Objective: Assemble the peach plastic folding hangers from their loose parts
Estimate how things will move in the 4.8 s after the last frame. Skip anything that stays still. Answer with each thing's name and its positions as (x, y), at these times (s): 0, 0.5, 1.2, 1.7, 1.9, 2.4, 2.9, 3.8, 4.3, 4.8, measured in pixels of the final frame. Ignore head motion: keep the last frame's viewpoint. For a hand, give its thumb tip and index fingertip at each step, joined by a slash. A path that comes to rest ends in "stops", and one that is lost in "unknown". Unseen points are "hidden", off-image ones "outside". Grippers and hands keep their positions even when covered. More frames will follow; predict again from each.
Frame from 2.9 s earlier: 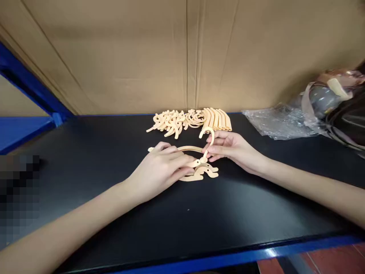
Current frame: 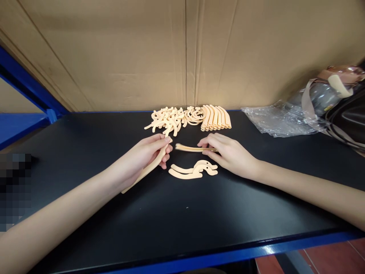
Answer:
peach plastic hanger hook: (171, 126) (172, 127) (181, 128) (184, 130) (182, 130) (183, 130) (186, 130) (191, 125) stops
peach plastic hanger arm: (147, 171) (148, 175) (152, 180) (152, 181) (152, 179) (152, 178) (155, 176) (171, 162) stops
peach plastic hanger arm: (195, 149) (202, 147) (202, 152) (201, 155) (200, 155) (201, 155) (201, 157) (200, 162) stops
left hand: (175, 140)/(167, 148) (175, 140)/(180, 143) (184, 146)/(191, 151) (186, 148)/(192, 150) (185, 148)/(191, 151) (183, 148)/(190, 151) (187, 151)/(188, 157) (187, 151)/(191, 152) (183, 149)/(189, 144) (181, 150)/(191, 142)
right hand: (205, 150)/(201, 150) (202, 152)/(201, 150) (201, 155)/(196, 150) (202, 158)/(198, 152) (202, 159)/(197, 152) (202, 158)/(197, 152) (202, 159)/(196, 153) (203, 164)/(196, 159) (201, 163)/(199, 163) (201, 162)/(201, 164)

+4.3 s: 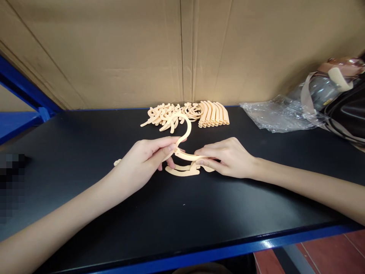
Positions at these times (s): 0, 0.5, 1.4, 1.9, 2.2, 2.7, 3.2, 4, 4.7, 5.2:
peach plastic hanger hook: (187, 120) (185, 120) (188, 122) (190, 132) (191, 135) (192, 135) (206, 124) (201, 144) (200, 144) hidden
peach plastic hanger arm: (165, 158) (167, 158) (112, 164) (118, 153) (119, 154) (129, 150) (187, 161) (202, 157) stops
peach plastic hanger arm: (196, 158) (196, 157) (198, 156) (198, 152) (197, 149) (200, 140) (214, 131) (197, 136) (196, 139) (194, 139)
peach wavy plastic clip: (190, 167) (190, 167) (190, 167) (190, 167) (190, 167) (190, 167) (190, 167) (195, 169) (196, 175) (197, 178)
peach wavy plastic clip: (193, 172) (193, 172) (193, 172) (193, 172) (193, 172) (193, 172) (193, 172) (196, 181) (198, 189) (200, 195)
left hand: (178, 146)/(186, 141) (177, 148)/(187, 139) (179, 154)/(178, 156) (178, 164)/(162, 165) (180, 164)/(163, 167) (186, 167)/(167, 171) (184, 163)/(175, 164) (183, 158)/(188, 151) (189, 183)/(192, 178) (187, 181)/(183, 183)
right hand: (197, 160)/(196, 160) (197, 159)/(198, 161) (197, 159)/(197, 154) (195, 160)/(197, 140) (198, 152)/(198, 137) (199, 159)/(191, 151) (212, 134)/(212, 135) (211, 137)/(206, 148) (210, 139)/(204, 146) (205, 145)/(200, 151)

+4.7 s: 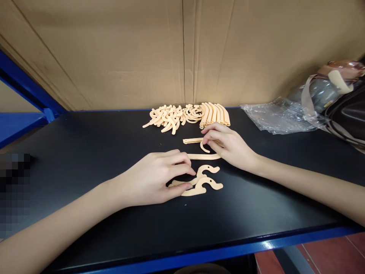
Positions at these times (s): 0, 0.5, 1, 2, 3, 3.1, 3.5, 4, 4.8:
peach plastic hanger arm: (203, 157) (201, 156) (201, 157) hidden (202, 157) (203, 157) (200, 157) (200, 163) (199, 165)
peach plastic hanger arm: (197, 140) (196, 140) (195, 141) (201, 140) (199, 140) (197, 141) (197, 141) (195, 147) (195, 150)
peach wavy plastic clip: (198, 176) (200, 179) (194, 166) (185, 155) (176, 149) (175, 149) (176, 157) (179, 161) (181, 165)
left hand: (191, 183)/(193, 179) (189, 181)/(185, 183) (181, 166)/(177, 171) (186, 152)/(179, 155) (173, 151)/(166, 161) (173, 150)/(165, 160) (190, 167)/(168, 168) (190, 168)/(171, 172) (188, 169)/(181, 165)
right hand: (211, 141)/(206, 147) (207, 146)/(202, 152) (207, 148)/(202, 154) (203, 158)/(196, 154) (199, 162)/(201, 157) (199, 162)/(202, 159) (201, 164)/(206, 160) (199, 171)/(203, 166) (198, 173)/(204, 169)

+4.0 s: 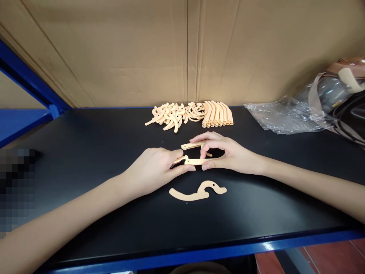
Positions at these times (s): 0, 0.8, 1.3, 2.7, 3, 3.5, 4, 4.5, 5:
peach plastic hanger hook: hidden hidden hidden hidden hidden (200, 153) (196, 133) (196, 130) (192, 147)
peach plastic hanger arm: (201, 161) (200, 163) (200, 164) (201, 164) (201, 163) (206, 166) (200, 169) (199, 167) (198, 164)
peach plastic hanger arm: (196, 145) (196, 148) (196, 149) (197, 150) (197, 149) (197, 147) (199, 126) (199, 123) (195, 139)
peach wavy plastic clip: (180, 159) (182, 163) (185, 163) hidden hidden (183, 170) (188, 141) (187, 157) (185, 151)
left hand: (191, 166)/(172, 169) (189, 167)/(182, 163) (188, 169)/(173, 169) (191, 167)/(177, 166) (191, 168)/(177, 166) (178, 168)/(177, 174) (179, 165)/(183, 172) (188, 173)/(190, 156) (181, 158)/(188, 152)
right hand: (201, 169)/(205, 164) (199, 171)/(205, 167) (200, 172)/(205, 168) (200, 170)/(207, 169) (199, 171)/(206, 168) (203, 145)/(204, 153) (208, 139)/(201, 134) (208, 139)/(201, 131) (206, 145)/(198, 145)

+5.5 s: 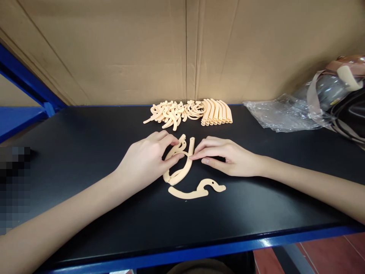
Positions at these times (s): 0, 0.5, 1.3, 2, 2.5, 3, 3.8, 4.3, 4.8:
peach plastic hanger hook: (182, 152) (180, 160) (176, 154) (178, 156) (178, 155) (178, 155) hidden hidden hidden
peach plastic hanger arm: (168, 163) (181, 142) (179, 139) (183, 142) (183, 143) (184, 143) (183, 137) (181, 137) (177, 135)
peach plastic hanger arm: (189, 163) (184, 173) (178, 165) (179, 165) (178, 163) stops
peach wavy plastic clip: (201, 193) (201, 193) (211, 173) (203, 167) (204, 166) (208, 153) (207, 150) (206, 149) (209, 149)
left hand: (180, 153)/(176, 148) (170, 149)/(171, 151) (163, 145)/(171, 147) (165, 148)/(173, 148) (166, 150)/(172, 151) (166, 150)/(174, 150) (188, 165)/(182, 164) (186, 163)/(183, 163) (186, 165)/(178, 170)
right hand: (203, 160)/(190, 163) (200, 180)/(197, 169) (206, 153)/(206, 163) (200, 156)/(207, 159) (197, 160)/(208, 158) (211, 154)/(203, 154) (213, 145)/(204, 150) (202, 151)/(205, 153) (206, 153)/(212, 154)

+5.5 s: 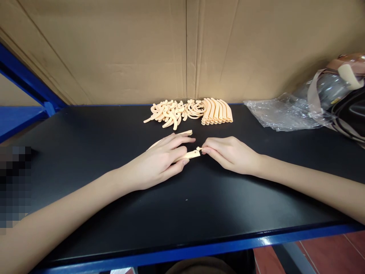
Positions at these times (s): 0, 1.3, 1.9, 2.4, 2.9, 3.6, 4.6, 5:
peach plastic hanger arm: (177, 135) (171, 139) (169, 138) (171, 139) (171, 139) (172, 138) stops
peach wavy plastic clip: (202, 149) (202, 153) (206, 149) (207, 152) (207, 149) (207, 151) (207, 156) (207, 150)
left hand: (188, 160)/(187, 164) (191, 160)/(190, 161) (191, 160)/(188, 162) (191, 161)/(192, 161) (191, 161)/(194, 159) (192, 162)/(193, 160) (193, 164)/(191, 166) (192, 161)/(194, 161)
right hand: (204, 148)/(207, 156) (201, 155)/(207, 159) (197, 159)/(209, 157) (200, 159)/(211, 157) (198, 158)/(210, 157) (200, 158)/(209, 158) (201, 163)/(209, 156) (201, 156)/(208, 155)

